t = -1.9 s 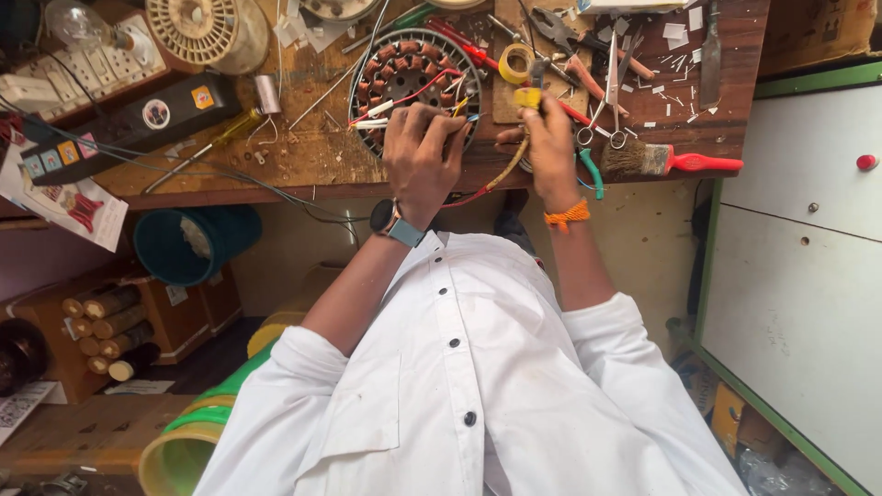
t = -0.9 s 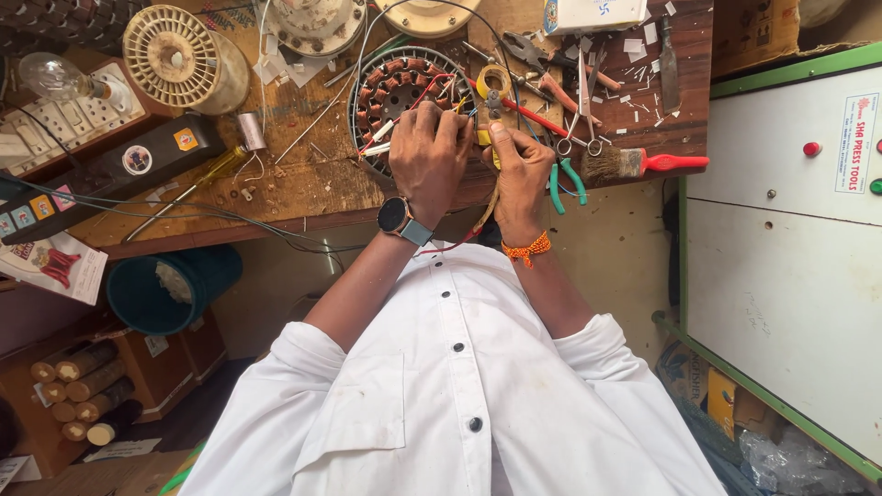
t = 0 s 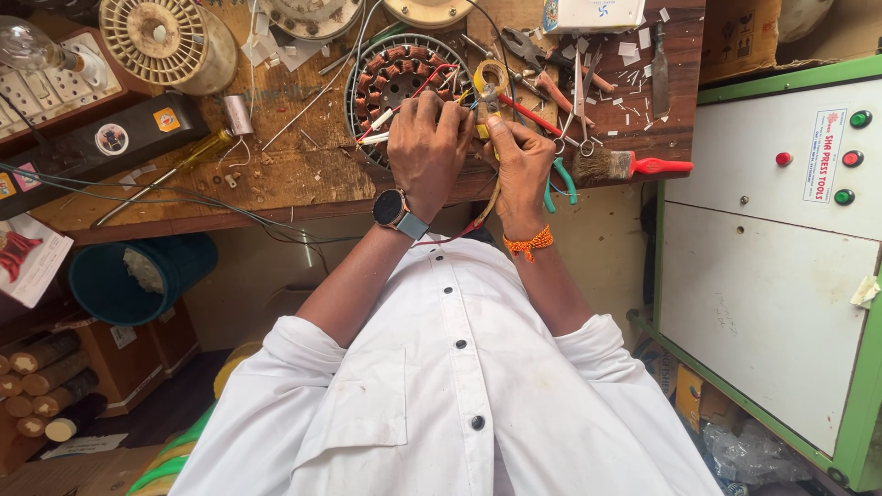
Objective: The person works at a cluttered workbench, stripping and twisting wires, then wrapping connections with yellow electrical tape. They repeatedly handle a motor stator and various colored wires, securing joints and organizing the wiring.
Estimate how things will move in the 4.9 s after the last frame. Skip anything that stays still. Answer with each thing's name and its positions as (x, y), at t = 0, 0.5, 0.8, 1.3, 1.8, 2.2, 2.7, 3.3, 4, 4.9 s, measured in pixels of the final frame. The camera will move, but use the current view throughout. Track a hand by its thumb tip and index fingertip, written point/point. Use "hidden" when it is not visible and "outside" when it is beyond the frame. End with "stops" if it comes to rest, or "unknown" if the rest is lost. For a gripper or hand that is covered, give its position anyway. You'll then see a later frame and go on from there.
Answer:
red test lead with yellow-taped clip: (487, 135) (488, 135) (487, 133) (488, 134) (490, 133) (490, 134) (489, 133) (491, 132) (483, 140) (454, 214)
left hand: (468, 113)/(455, 118) (470, 115)/(457, 119) (470, 114)/(457, 118) (469, 114)/(456, 118) (475, 113)/(458, 116) (474, 111)/(459, 115) (475, 109)/(459, 114) (474, 107)/(458, 108) (402, 181)/(392, 166) (373, 215)/(371, 208)
right hand: (494, 119)/(485, 120) (495, 120)/(485, 122) (495, 118)/(484, 122) (493, 116)/(483, 122) (498, 118)/(487, 122) (499, 117)/(488, 123) (499, 117)/(487, 125) (499, 109)/(487, 120) (450, 113)/(459, 116) (591, 214)/(590, 207)

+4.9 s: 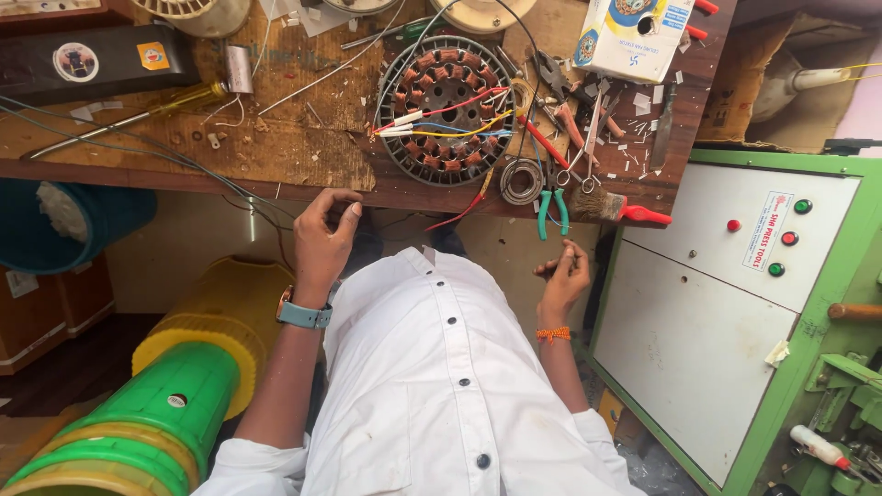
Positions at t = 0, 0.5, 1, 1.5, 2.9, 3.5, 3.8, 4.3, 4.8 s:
thin black wire: (510, 14) (510, 14) (510, 14) (510, 14) (503, 7) (484, 35) (507, 62) outside outside
red, yellow and blue wires with white sleeves: (430, 124) (430, 124) (430, 124) (425, 116) (475, 103) (483, 92) (487, 100) (421, 100) (425, 81)
left hand: (358, 206)/(356, 198) (346, 174)/(350, 164) (390, 144)/(375, 105) (385, 97)/(406, 116) (398, 93)/(403, 91) (414, 70)/(420, 62) (430, 69)/(427, 76) (393, 40)/(396, 54) outside/(382, 9)
right hand: (565, 244)/(564, 237) (555, 278)/(543, 275) (549, 260)/(539, 257) (446, 124)/(440, 109) (399, 115)/(411, 103) (407, 96)/(409, 84) (405, 105)/(409, 95) (402, 110)/(400, 98) (418, 71)/(411, 57)

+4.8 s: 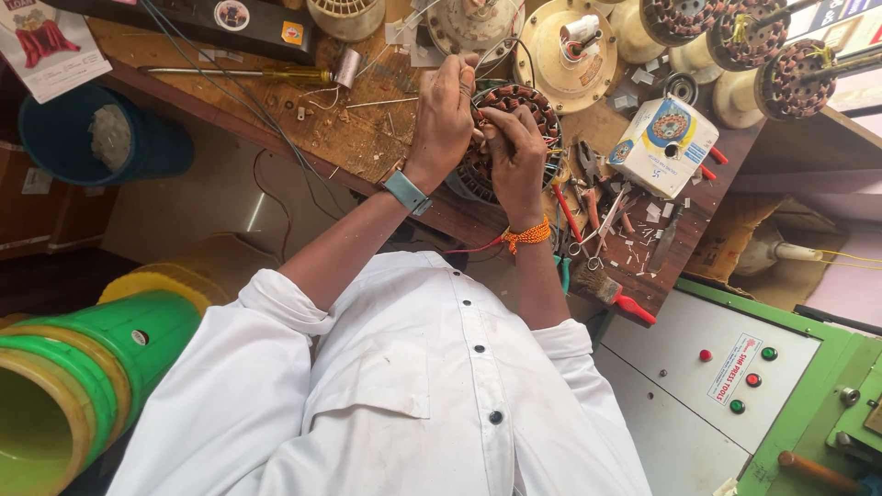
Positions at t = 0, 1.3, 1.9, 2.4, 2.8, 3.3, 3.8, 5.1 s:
round motor stator with copper coils: (506, 138) (506, 138) (496, 143) (495, 140) (491, 140) (496, 141) (494, 162) (494, 162)
thin black wire: (510, 39) (455, 53) stops
red, yellow and blue wires with white sleeves: (485, 127) (497, 150) (497, 150) (497, 150) (497, 150) (497, 150) (497, 150) (497, 172)
left hand: (473, 53)/(470, 64) (485, 198)/(496, 88) (473, 184)/(510, 97) (459, 190)/(512, 107) (457, 185)/(526, 108) (459, 184)/(523, 109) (407, 102)/(427, 118) (500, 153)/(503, 147)
right hand: (481, 118)/(480, 107) (658, 148)/(649, 111) (583, 236)/(575, 222) (584, 248)/(577, 235) (581, 236)/(573, 222) (584, 242)/(576, 230) (550, 171)/(535, 153) (514, 162)/(514, 149)

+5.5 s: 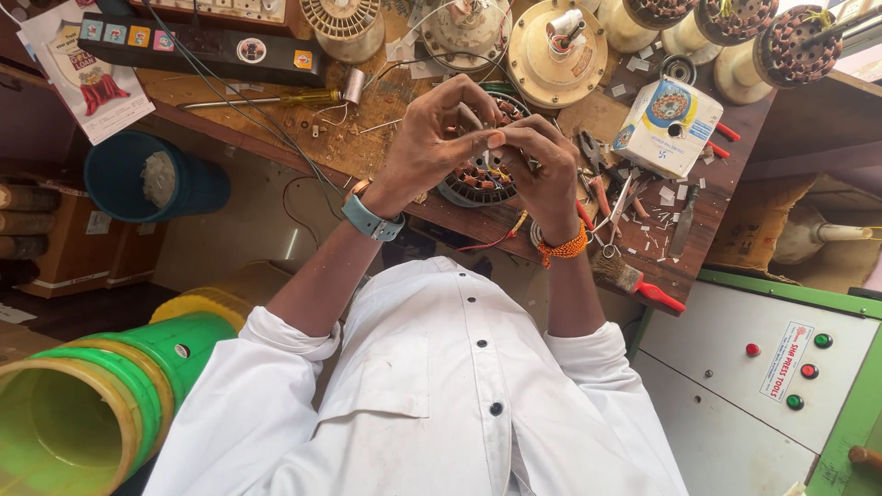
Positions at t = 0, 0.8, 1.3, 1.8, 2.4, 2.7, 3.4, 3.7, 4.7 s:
red, yellow and blue wires with white sleeves: (488, 157) (488, 168) (494, 137) (478, 147) (487, 142) (478, 146) (475, 153) (484, 150) (478, 175)
left hand: (499, 140)/(489, 122) (464, 119)/(468, 119) (487, 113)/(501, 86) (476, 117)/(481, 109) (480, 116)/(492, 89) (468, 106)/(475, 98) (472, 119)/(479, 115) (474, 117)/(480, 112) (454, 151)/(458, 141)
right hand: (495, 146)/(493, 134) (520, 159)/(521, 151) (514, 163)/(515, 151) (516, 157)/(516, 145) (515, 162)/(514, 149) (514, 158)/(513, 144) (489, 172)/(493, 161) (503, 179)/(506, 170) (504, 177)/(506, 160)

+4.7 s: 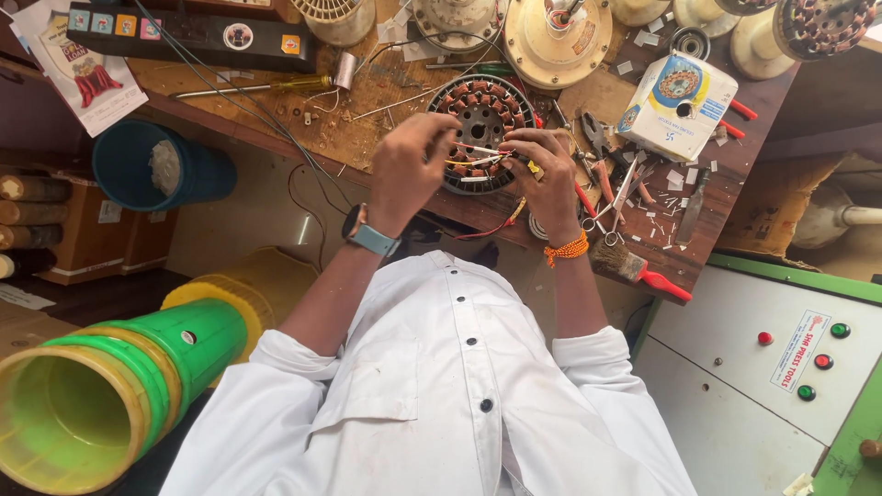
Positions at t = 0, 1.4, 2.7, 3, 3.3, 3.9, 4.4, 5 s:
red, yellow and blue wires with white sleeves: (478, 160) (473, 162) (463, 175) stops
left hand: (450, 137)/(453, 126) (477, 151)/(472, 142) (455, 163)/(454, 153) (461, 169)/(454, 156) (462, 172)/(452, 160) (463, 168)/(461, 151) (464, 161)/(451, 160) (467, 160)/(461, 150)
right hand: (503, 163)/(505, 145) (482, 156)/(481, 148) (472, 160)/(473, 149) (472, 159)/(474, 148) (472, 159)/(471, 151) (468, 159)/(469, 154) (466, 161)/(470, 155) (472, 166)/(470, 153)

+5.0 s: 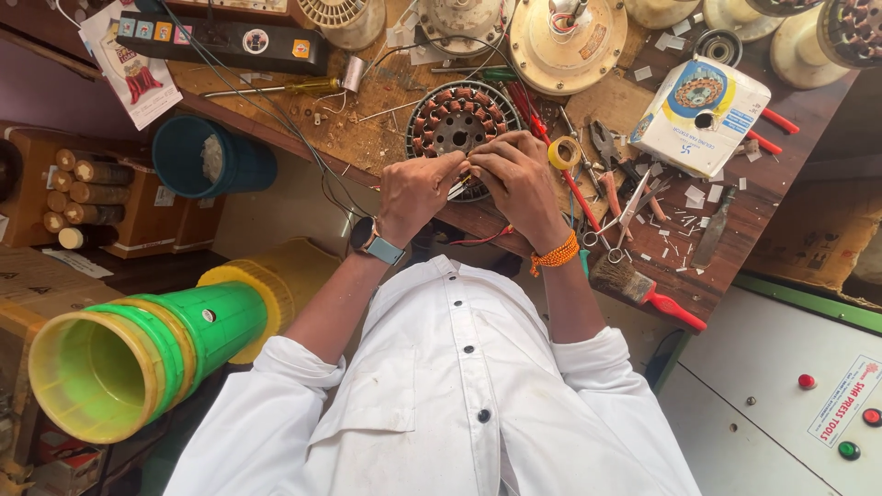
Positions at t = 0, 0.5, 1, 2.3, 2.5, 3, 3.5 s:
red, yellow and blue wires with white sleeves: (462, 180) (465, 180) (475, 177) stops
left hand: (468, 165)/(463, 155) (448, 168)/(449, 159) (461, 169)/(458, 164) (461, 169)/(467, 154) (463, 168)/(472, 152) (484, 172)/(482, 159) (470, 168)/(474, 161)
right hand: (471, 171)/(471, 158) (489, 176)/(482, 159) (502, 171)/(494, 159) (496, 169)/(502, 162) (499, 169)/(503, 162) (498, 173)/(498, 166) (488, 170)/(489, 160)

